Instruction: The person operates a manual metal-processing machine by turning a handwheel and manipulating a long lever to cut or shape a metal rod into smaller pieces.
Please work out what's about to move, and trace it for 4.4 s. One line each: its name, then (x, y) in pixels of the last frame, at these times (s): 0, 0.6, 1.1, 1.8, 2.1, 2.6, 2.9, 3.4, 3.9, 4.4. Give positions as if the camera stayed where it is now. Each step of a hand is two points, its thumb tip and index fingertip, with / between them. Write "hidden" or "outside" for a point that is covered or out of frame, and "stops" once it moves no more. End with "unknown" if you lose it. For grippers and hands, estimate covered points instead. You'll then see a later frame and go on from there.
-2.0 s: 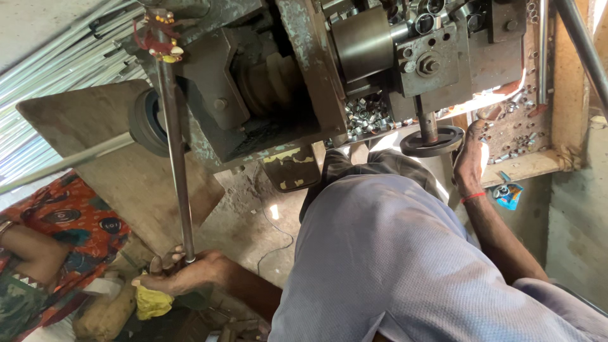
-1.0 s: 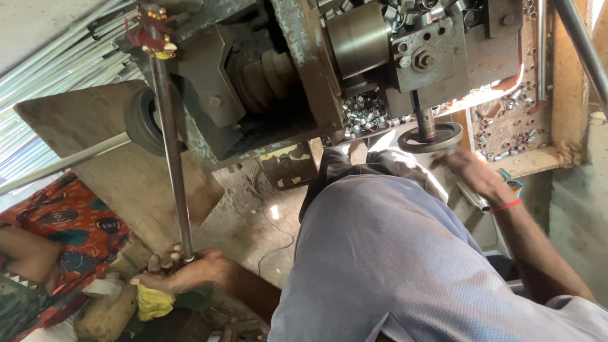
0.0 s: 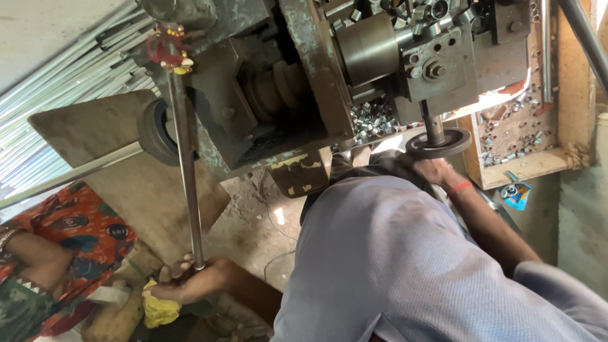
left hand: (147, 294)/(172, 274) (146, 293)/(168, 269) (148, 292)/(170, 268) (147, 290)/(167, 273) (152, 293)/(169, 269) (186, 268)/(158, 284) (145, 294)/(167, 273) (146, 293)/(169, 272) (146, 293)/(169, 270) (152, 292)/(166, 269)
right hand: (406, 156)/(409, 160) (454, 138)/(436, 148) (486, 123)/(461, 126) (421, 147)/(421, 141) (421, 165)/(411, 167) (407, 160)/(406, 160) (450, 144)/(441, 146) (488, 125)/(453, 143) (495, 117)/(473, 116) (412, 152)/(413, 150)

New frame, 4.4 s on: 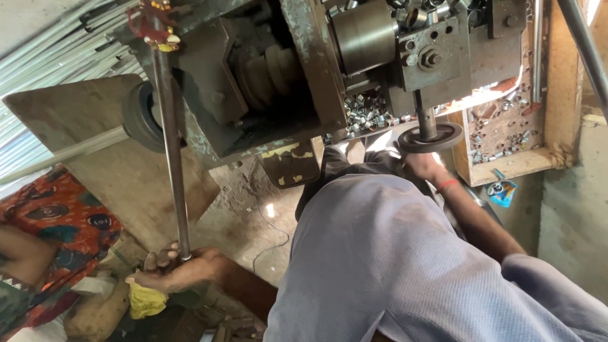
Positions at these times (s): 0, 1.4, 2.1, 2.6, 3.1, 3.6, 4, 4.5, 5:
left hand: (136, 282)/(151, 259) (130, 284)/(150, 260) (134, 284)/(155, 260) (133, 283)/(154, 259) (136, 279)/(153, 258) (146, 287)/(165, 264) (139, 282)/(152, 258) stops
right hand: (404, 146)/(405, 144) (433, 151)/(419, 155) (481, 117)/(458, 142) (479, 112)/(459, 120) (398, 145)/(401, 153) (411, 145)/(412, 147) (407, 154)/(403, 157) (425, 142)/(415, 159) (480, 113)/(454, 133)

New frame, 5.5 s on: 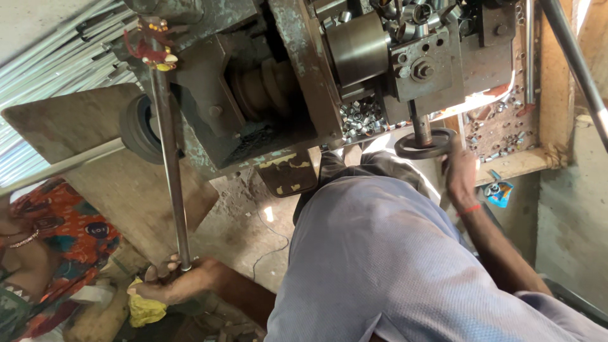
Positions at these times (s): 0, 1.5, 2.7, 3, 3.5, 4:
left hand: (133, 293)/(152, 271) (125, 295)/(150, 274) (129, 292)/(150, 271) (129, 294)/(148, 273) (147, 291)/(131, 290) (126, 293)/(151, 271)
right hand: (445, 132)/(430, 153) (436, 154)/(429, 154) (481, 118)/(449, 140) (402, 153)/(403, 166) (399, 165)/(402, 164) (411, 157)/(401, 160)

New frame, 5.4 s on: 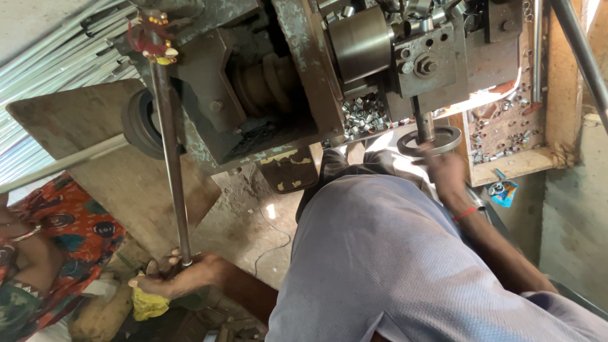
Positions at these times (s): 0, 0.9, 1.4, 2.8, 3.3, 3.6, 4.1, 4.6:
left hand: (134, 284)/(148, 265) (179, 256)/(150, 280) (133, 285)/(151, 268) (134, 285)/(152, 266) (163, 262)/(139, 275) (141, 285)/(150, 264) (149, 287)/(167, 270) (137, 285)/(149, 264)
right hand: (417, 143)/(417, 158) (408, 151)/(399, 144) (401, 162)/(393, 157) (479, 110)/(453, 127) (402, 149)/(402, 155) (436, 151)/(423, 151) (409, 146)/(403, 141) (410, 153)/(407, 152)

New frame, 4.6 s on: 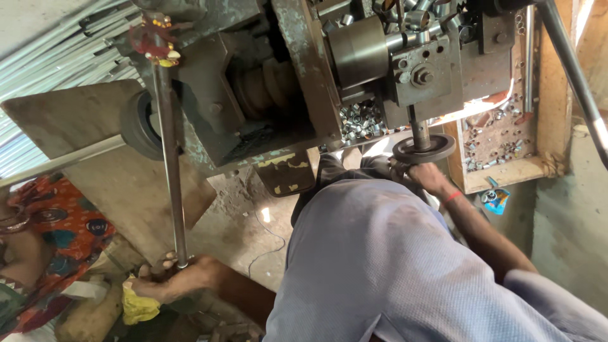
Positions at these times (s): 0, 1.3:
right hand: (405, 160)/(402, 159) (469, 141)/(433, 155)

